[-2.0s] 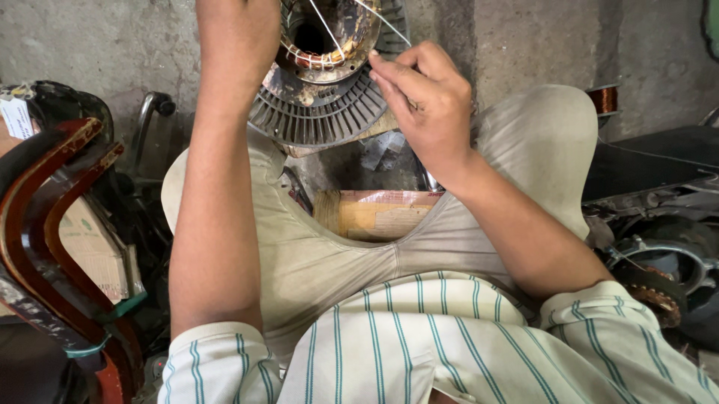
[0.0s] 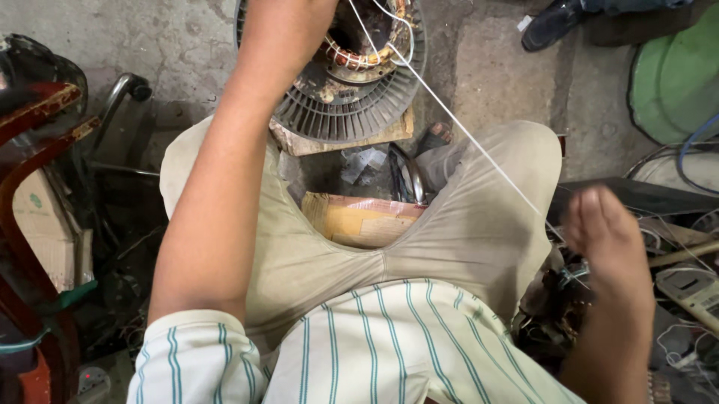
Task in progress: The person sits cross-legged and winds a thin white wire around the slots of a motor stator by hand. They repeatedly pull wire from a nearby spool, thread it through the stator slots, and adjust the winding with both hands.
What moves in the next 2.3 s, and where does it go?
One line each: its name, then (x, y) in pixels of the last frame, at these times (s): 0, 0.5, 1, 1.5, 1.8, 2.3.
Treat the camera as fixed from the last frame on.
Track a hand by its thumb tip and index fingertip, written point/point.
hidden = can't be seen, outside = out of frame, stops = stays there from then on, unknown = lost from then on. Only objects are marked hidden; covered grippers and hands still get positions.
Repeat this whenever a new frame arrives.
thin white winding wire: (440, 104) (465, 101) (409, 64) (431, 83) (410, 67) (415, 73)
right hand: (591, 192)/(582, 213) (578, 174)/(594, 150) (422, 81)/(419, 94) (488, 71)/(460, 64) (420, 85)/(416, 104) (438, 79)/(437, 108)

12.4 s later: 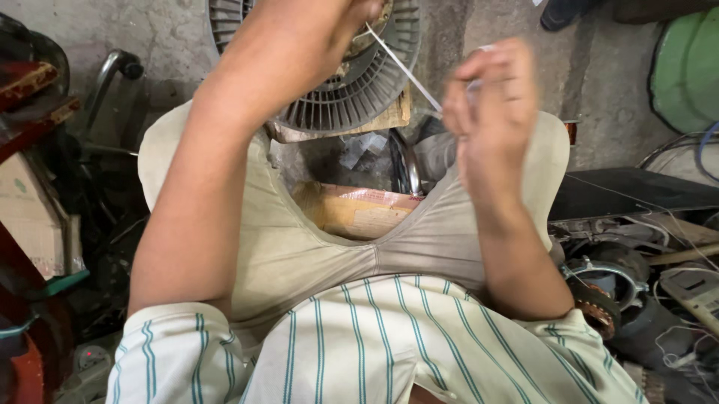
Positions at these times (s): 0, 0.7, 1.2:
thin white winding wire: (402, 67) (379, 40) (394, 31)
left hand: (368, 14)/outside (362, 54)/(371, 11) (364, 52)/(366, 19)
right hand: (512, 52)/(480, 77) (387, 57)/(400, 69) (439, 3)/(435, 40)

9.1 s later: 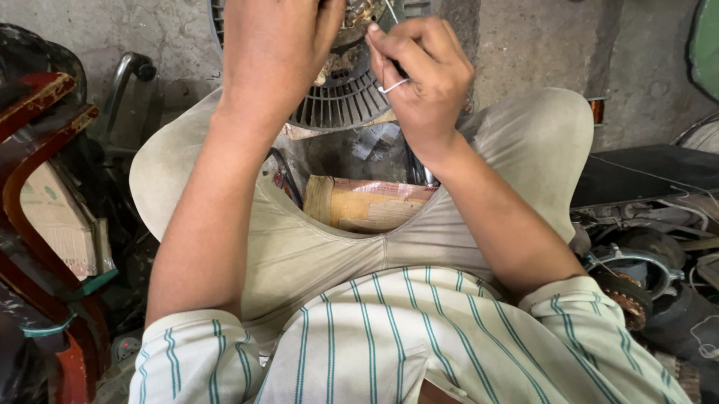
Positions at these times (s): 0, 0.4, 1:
right hand: (371, 39)/(377, 38) (371, 68)/(365, 30) (385, 97)/(350, 65)

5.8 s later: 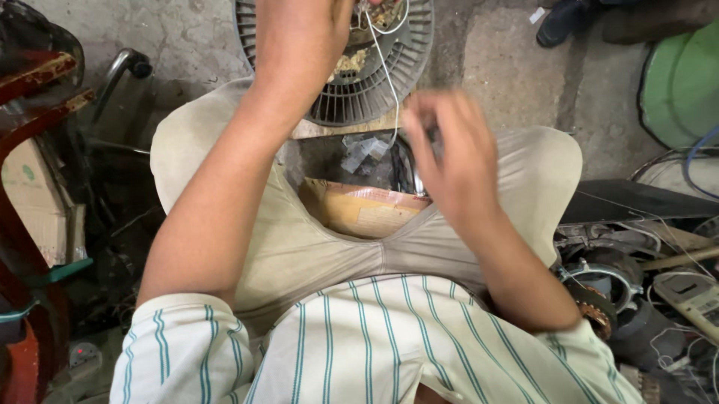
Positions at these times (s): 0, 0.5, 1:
thin white winding wire: hidden (408, 34) (397, 46)
right hand: (406, 125)/(417, 114) (429, 67)/(415, 77) (424, 60)/(403, 62)

